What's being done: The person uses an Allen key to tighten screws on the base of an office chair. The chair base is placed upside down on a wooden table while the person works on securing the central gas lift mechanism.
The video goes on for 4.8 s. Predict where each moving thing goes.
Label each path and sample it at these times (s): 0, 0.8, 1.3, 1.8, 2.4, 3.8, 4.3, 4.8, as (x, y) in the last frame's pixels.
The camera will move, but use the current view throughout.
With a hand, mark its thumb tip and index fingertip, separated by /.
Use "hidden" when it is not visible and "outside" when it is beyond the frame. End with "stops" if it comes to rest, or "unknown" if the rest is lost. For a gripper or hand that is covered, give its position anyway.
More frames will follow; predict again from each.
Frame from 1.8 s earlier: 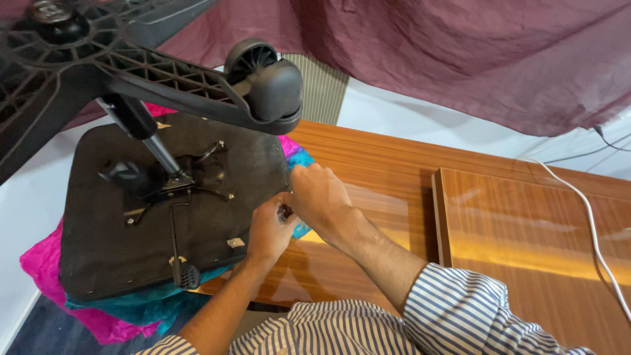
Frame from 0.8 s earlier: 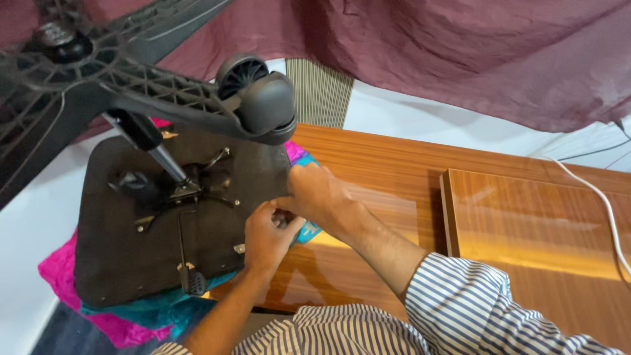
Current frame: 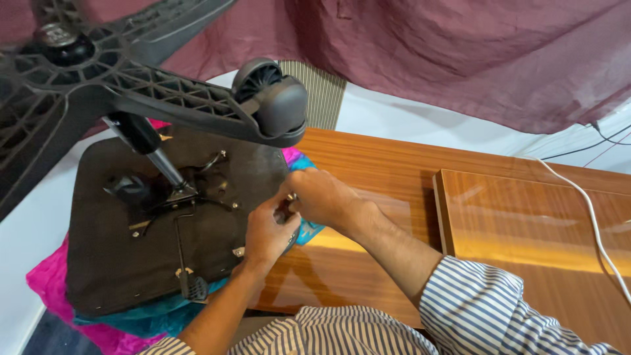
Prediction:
small dark-handled screwdriver: (288, 203) (290, 213) (289, 219) hidden hidden (272, 216) (280, 215) (281, 210)
left hand: (298, 211)/(292, 195) (302, 216)/(299, 210) (292, 226)/(286, 233) (295, 229)/(290, 225) (295, 226)/(286, 224) (288, 221)/(283, 203) (300, 221)/(287, 208) (298, 219)/(288, 201)
right hand: (291, 207)/(278, 201) (290, 201)/(304, 190) (283, 197)/(304, 197) (290, 211)/(286, 203) (281, 202)/(280, 202) (272, 216)/(265, 195) (279, 205)/(292, 197) (283, 210)/(289, 199)

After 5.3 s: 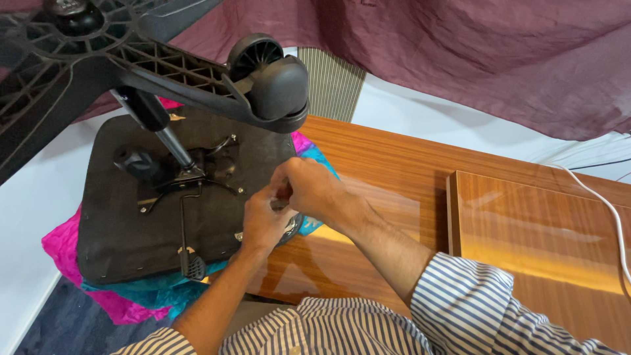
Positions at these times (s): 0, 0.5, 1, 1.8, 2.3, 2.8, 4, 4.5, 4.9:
right hand: (281, 200)/(277, 190) (285, 191)/(296, 183) (283, 201)/(286, 189) (281, 198)/(274, 189) (280, 195)/(293, 187) (288, 199)/(271, 198) (279, 198)/(298, 181) (281, 206)/(271, 192) (285, 205)/(279, 195)

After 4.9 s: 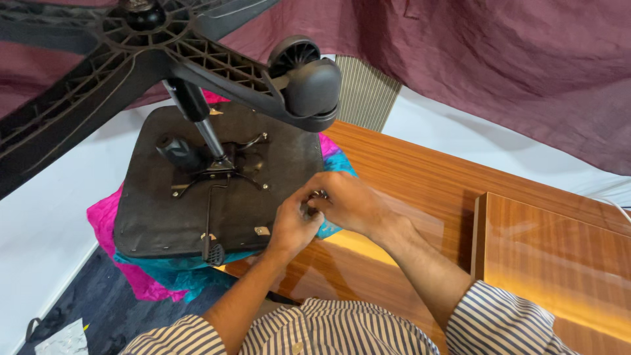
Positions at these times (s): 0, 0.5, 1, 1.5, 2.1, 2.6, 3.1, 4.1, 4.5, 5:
left hand: (325, 208)/(319, 195) (328, 207)/(316, 195) (324, 207)/(317, 195) (323, 205)/(317, 182) (327, 210)/(317, 201) (322, 204)/(317, 183) (327, 206)/(322, 187) (329, 206)/(327, 188) (329, 203)/(320, 191) (325, 203)/(320, 196)
right hand: (308, 203)/(303, 193) (307, 200)/(320, 192) (305, 199)/(308, 176) (306, 205)/(298, 194) (309, 195)/(326, 190) (306, 200)/(307, 181) (316, 198)/(320, 185) (327, 202)/(311, 194) (306, 195)/(328, 188) (307, 192)/(333, 186)

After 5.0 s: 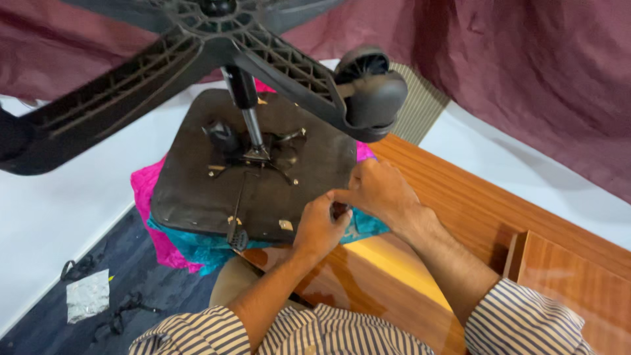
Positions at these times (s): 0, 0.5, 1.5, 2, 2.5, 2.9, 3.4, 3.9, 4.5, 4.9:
right hand: (334, 197)/(360, 195) (337, 199)/(354, 194) (332, 200)/(340, 190) (327, 196)/(361, 194) (348, 207)/(353, 194) (342, 199)/(352, 191) (343, 205)/(336, 196) (335, 206)/(333, 197) (340, 200)/(339, 194) (339, 200)/(341, 190)

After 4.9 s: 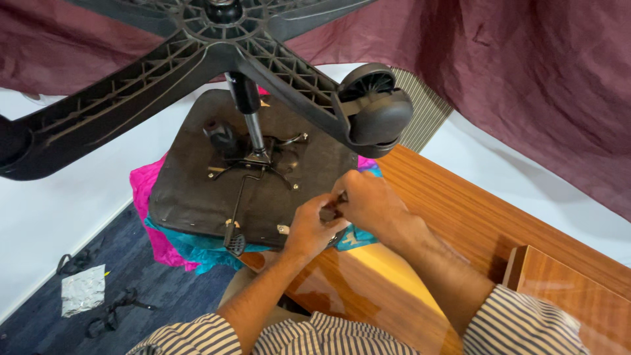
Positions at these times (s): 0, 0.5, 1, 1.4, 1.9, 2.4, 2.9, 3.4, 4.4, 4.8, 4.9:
left hand: (347, 222)/(339, 200) (347, 219)/(340, 201) (348, 222)/(339, 205) (347, 218)/(335, 203) (344, 213)/(343, 196) (337, 208)/(334, 195) (341, 206)/(337, 185) (336, 207)/(333, 192) (339, 216)/(339, 192) (342, 212)/(339, 204) (340, 211)/(334, 197)
right hand: (335, 207)/(337, 197) (336, 211)/(330, 197) (328, 207)/(331, 185) (348, 210)/(333, 198) (327, 205)/(326, 174) (320, 207)/(321, 186) (320, 205)/(316, 191) (323, 203)/(312, 192) (324, 210)/(320, 199) (316, 200)/(318, 180) (323, 210)/(314, 199)

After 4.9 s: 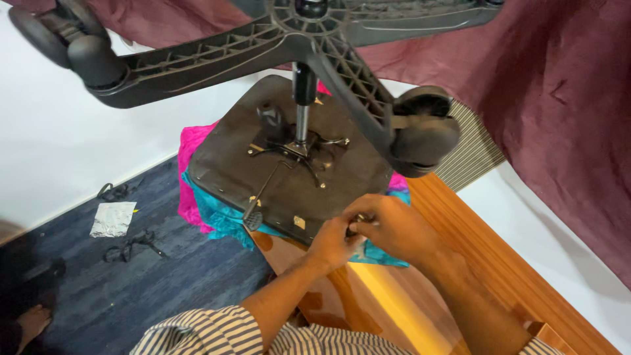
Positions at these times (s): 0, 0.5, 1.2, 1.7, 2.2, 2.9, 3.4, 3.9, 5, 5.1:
left hand: (364, 234)/(361, 219) (363, 232)/(361, 216) (370, 235)/(365, 223) (371, 238)/(369, 219) (372, 240)/(367, 223) (365, 240)/(353, 225) (369, 241)/(363, 223) (369, 243)/(358, 231) (375, 240)/(366, 225) (371, 238)/(367, 225)
right hand: (353, 230)/(346, 216) (356, 228)/(350, 216) (359, 218)/(381, 224) (368, 228)/(363, 214) (375, 228)/(363, 214) (359, 226)/(362, 218) (370, 232)/(357, 217) (359, 226)/(365, 210) (367, 220)/(375, 221) (366, 218)/(377, 219)

